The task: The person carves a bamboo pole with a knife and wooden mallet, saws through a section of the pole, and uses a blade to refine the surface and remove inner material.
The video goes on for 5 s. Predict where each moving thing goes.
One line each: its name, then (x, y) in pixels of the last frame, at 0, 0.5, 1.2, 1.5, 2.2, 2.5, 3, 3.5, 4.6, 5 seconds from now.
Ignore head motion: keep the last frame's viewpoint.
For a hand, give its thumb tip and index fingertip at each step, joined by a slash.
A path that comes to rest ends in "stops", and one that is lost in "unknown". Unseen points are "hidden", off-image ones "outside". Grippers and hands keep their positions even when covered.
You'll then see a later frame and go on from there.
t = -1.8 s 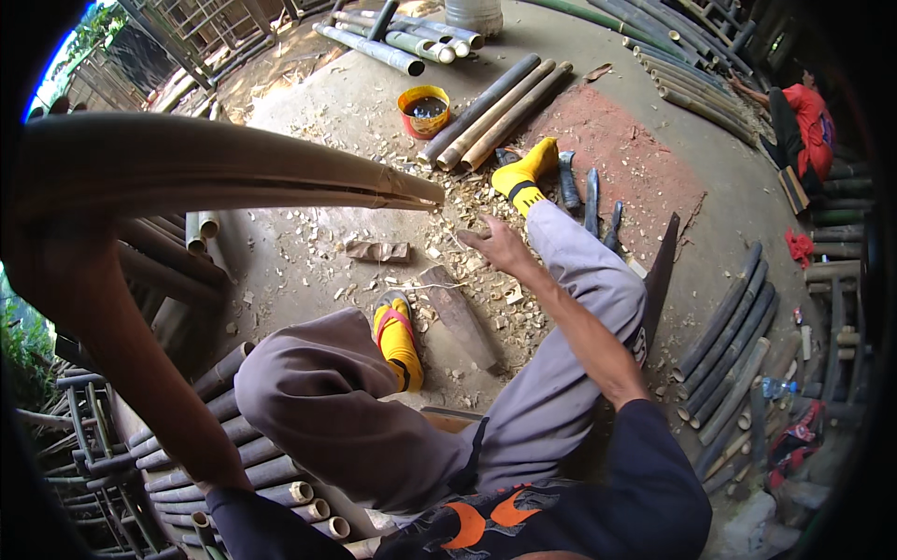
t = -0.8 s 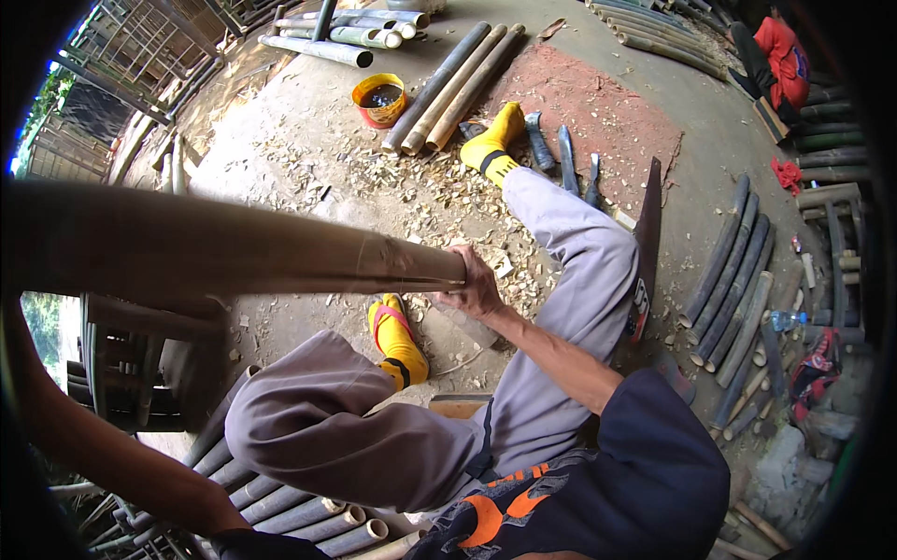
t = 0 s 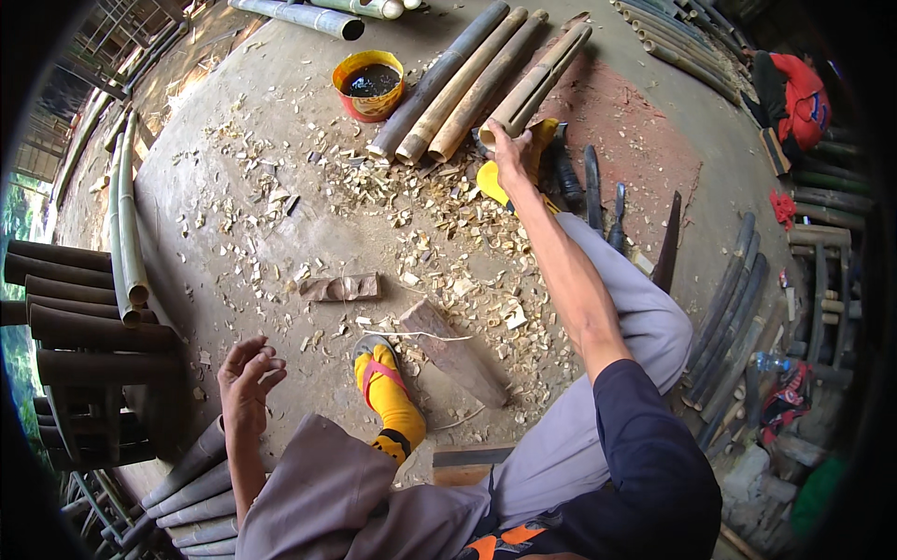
dark gray bamboo pole: (439, 78) (418, 89) (481, 130) (483, 194) (216, 389) (166, 411) (176, 370) (323, 351) (309, 365) (309, 365)
notched wooden block: (341, 288) (341, 288) (341, 288) (341, 288) (341, 288) (341, 288) (341, 288) (359, 298) (366, 297) (366, 297)
thin pale bamboo strip: (425, 335) (425, 335) (425, 335) (425, 335) (397, 322) (388, 318) hidden hidden hidden hidden
left hand: (259, 358)/(259, 342) (272, 385)/(271, 376) (329, 343)/(329, 330) (340, 344)/(342, 332) (166, 392)/(175, 370) (106, 442)/(106, 410) (207, 385)/(191, 363) (330, 371)/(315, 339) outside unknown
right hand: (487, 123)/(504, 124) (372, 157)/(378, 134) (531, 193)/(512, 178) (533, 286)/(524, 275) (428, 276)/(423, 255) (379, 327)/(365, 313) (334, 241)/(327, 200) (388, 326)/(395, 302) (713, 341)/(722, 321) (637, 382)/(643, 358)

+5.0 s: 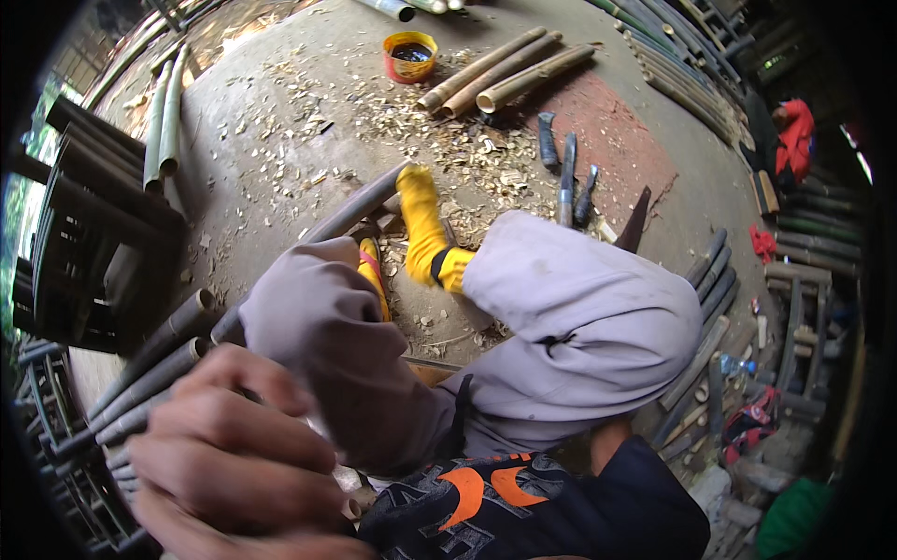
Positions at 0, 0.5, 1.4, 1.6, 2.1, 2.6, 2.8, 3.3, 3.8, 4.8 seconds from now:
dark gray bamboo pole: (329, 228) (329, 228) (332, 246) (328, 245) (330, 242) (327, 245) (321, 249) (325, 248) (331, 237) (335, 233)
wooden mallet: hidden (498, 236) (512, 212) stops
hand saw: (634, 224) (634, 224) (627, 267) (624, 267) (628, 266) (665, 250) (671, 201) (482, 198) (446, 214) (426, 186)
left hand: (345, 535)/(352, 549) (290, 197)/(297, 158) (358, 239)/(346, 211) (356, 243)/(343, 216) (350, 246)/(339, 212) (362, 242)/(351, 211) (361, 233)/(353, 213) (361, 237)/(353, 215) (413, 184)/(396, 188) (413, 187)/(397, 188)
right hand: (598, 293)/(603, 272) (512, 309)/(521, 289) (592, 337)/(602, 321) (590, 337)/(600, 321) (594, 332)/(604, 318) (658, 276)/(670, 276) (655, 251)/(673, 243) (529, 266)/(535, 242) (494, 287)/(500, 256) (469, 260)/(469, 232)

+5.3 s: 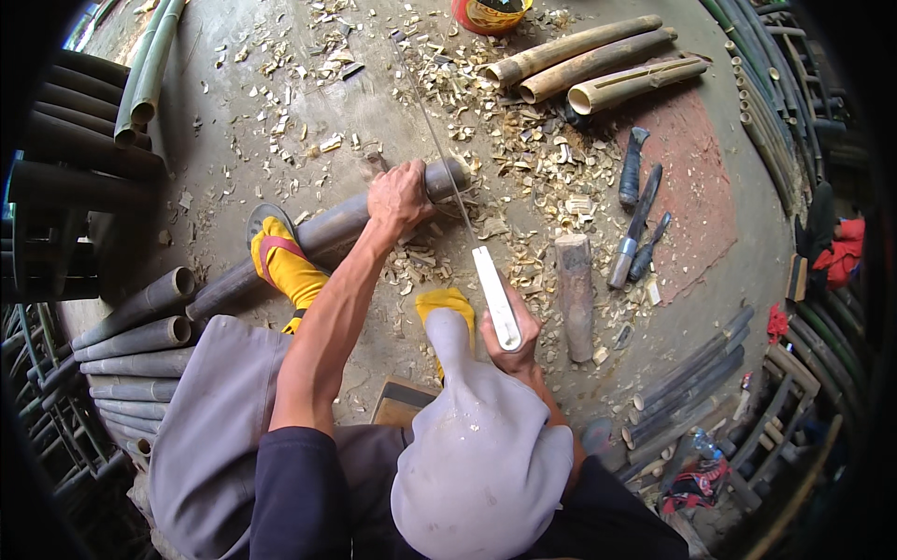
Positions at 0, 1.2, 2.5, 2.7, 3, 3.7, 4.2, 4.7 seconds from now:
dark gray bamboo pole: (327, 230) (326, 228) (320, 230) (319, 225) (316, 235) (316, 235) (316, 235) (303, 241)
hand saw: (461, 210) (478, 261) (457, 215) (571, 272) (681, 333) (645, 361) (646, 362) (648, 353)
left hand: (425, 201)/(413, 175) (420, 192)/(413, 174) (422, 192)/(414, 171) (421, 187)/(416, 161) (414, 233)/(406, 214) outside outside (277, 271)/(253, 242)
right hand: (493, 323)/(505, 284) (511, 367)/(521, 338) (499, 310)/(506, 289) (577, 377)/(592, 357) (643, 386)/(654, 381) (595, 394)/(620, 378) (604, 378)/(618, 365) (635, 268)/(647, 262)

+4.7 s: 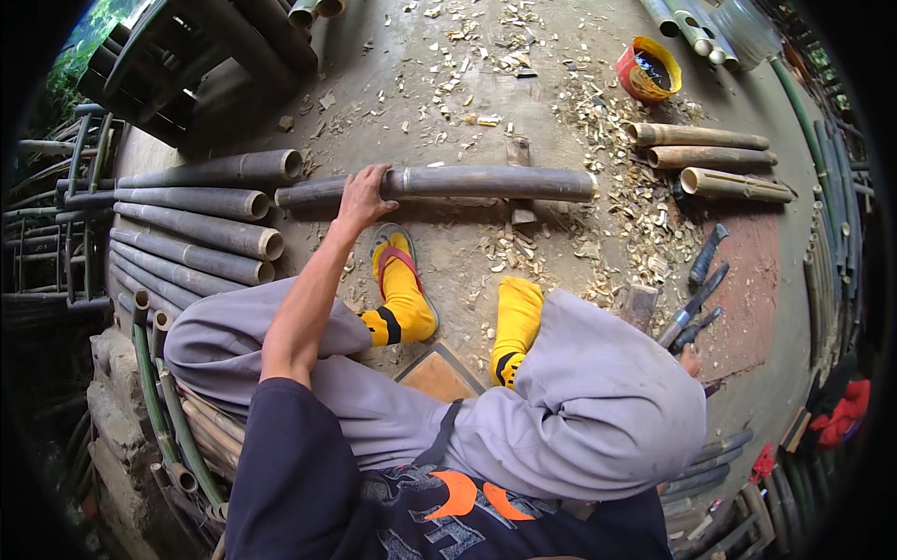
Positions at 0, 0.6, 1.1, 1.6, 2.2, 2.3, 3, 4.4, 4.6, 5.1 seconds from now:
wooden mallet: (639, 308) (639, 308) (639, 308) (633, 329) (630, 330) (629, 329) (786, 296) (759, 295) (648, 245) (608, 293)
hand saw: (683, 408) (683, 376) stops
black-handled chisel: (694, 330) (708, 351) (641, 321) (580, 249) (567, 228) (568, 229) (584, 184) (578, 174) stops
left hand: (394, 198)/(387, 161) (396, 206)/(398, 165) (561, 281)/(595, 251) (572, 266)/(594, 245) (567, 252)/(581, 235) (567, 252)/(580, 234) (599, 199)/(592, 185) (597, 182)/(591, 170) (593, 190)/(587, 178) (599, 181)/(592, 170)
right hand: (678, 350)/(688, 350) (711, 356)/(701, 356) (657, 332)/(651, 321) (612, 353)/(651, 340) (597, 352)/(644, 343) (597, 352)/(645, 343) (740, 296)/(780, 294) (762, 292)/(762, 271) (620, 290)/(675, 267) (596, 382)/(643, 368)

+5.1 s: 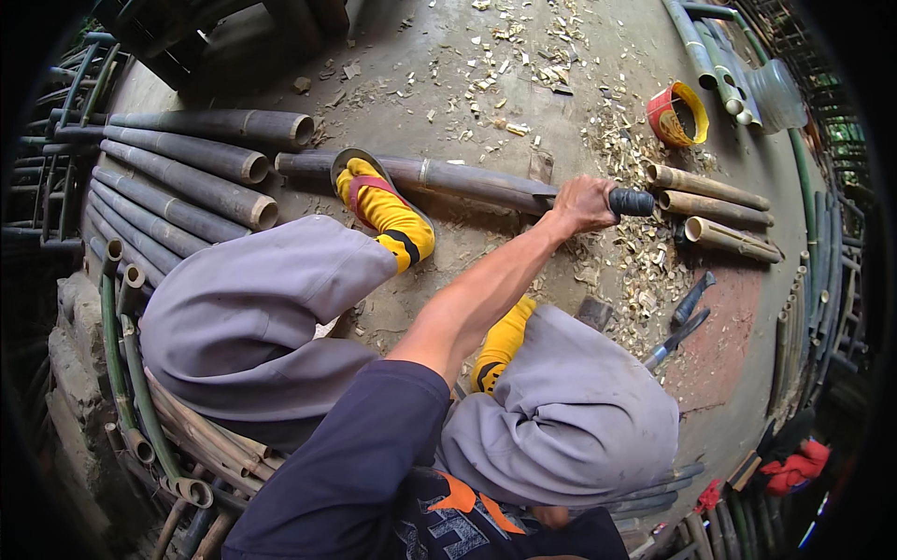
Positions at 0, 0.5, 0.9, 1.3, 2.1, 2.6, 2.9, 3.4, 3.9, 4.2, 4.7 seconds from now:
wooden mallet: (593, 316) (587, 322) (570, 341) (566, 342) (569, 342) (567, 343) (590, 335) (674, 226) (665, 233) (679, 278) (589, 308)
black-handled chisel: (598, 202) (593, 202) (539, 178) (520, 185) (537, 146) (551, 149) (601, 181) (602, 187) (597, 187) (603, 181) (593, 153)
left hand: (613, 213)/(608, 201) (607, 212)/(608, 197) (564, 187)/(555, 181) (545, 185)/(535, 179) (561, 153)/(553, 142) (576, 160)/(566, 150) (613, 189)/(610, 170) (619, 196)/(615, 175) (614, 194)/(609, 176) (612, 196)/(615, 181) (609, 176)/(598, 159)
right hand: (569, 399)/(615, 392) (544, 384)/(593, 374) (534, 367)/(586, 356) (533, 368)/(580, 356) (536, 368)/(585, 357) (534, 371)/(581, 359) (560, 362)/(609, 343) (660, 269)/(709, 223) (667, 266)/(711, 231) (646, 302)/(705, 278) (562, 341)/(604, 315)

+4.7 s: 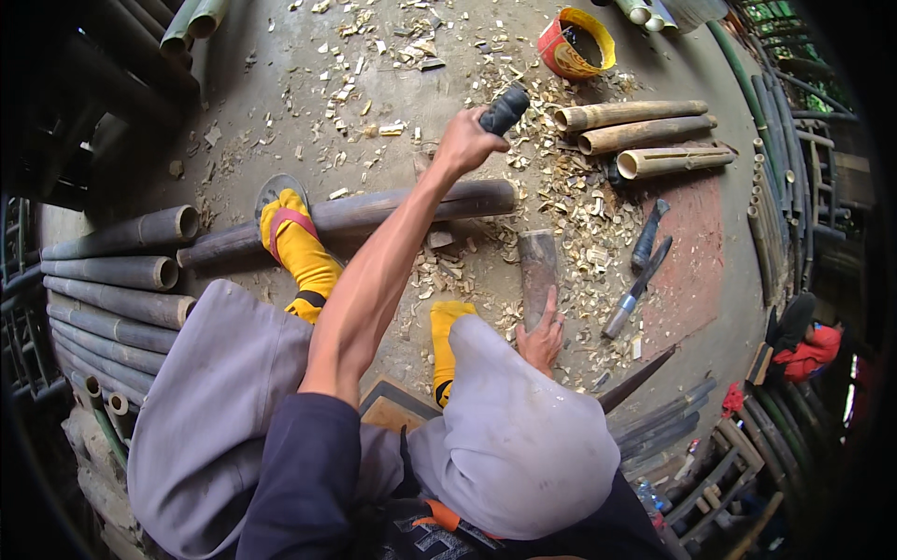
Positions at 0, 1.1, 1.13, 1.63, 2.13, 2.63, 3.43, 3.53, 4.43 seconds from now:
wooden mallet: (540, 284) (732, 199) (749, 199) (567, 272) (547, 295) (526, 319) stops
black-handled chisel: (485, 129) (505, 135) (509, 135) (474, 123) (524, 290) (483, 304) (458, 269) (455, 271) (407, 226)
left hand: (510, 148)/(494, 132) (532, 153)/(522, 136) (535, 155)/(526, 137) (499, 117)/(485, 116) (511, 290)/(519, 277) (484, 193)/(477, 187) (482, 197)/(481, 184) (482, 193)/(485, 184) (504, 193)/(504, 195)
right hand: (522, 327)/(556, 290) (673, 236)/(734, 207) (673, 223)/(735, 195) (543, 314)/(592, 273) (537, 315)/(564, 278) (486, 340)/(502, 329) (459, 304)/(476, 295) (454, 300)/(471, 293) (404, 291)/(408, 285)

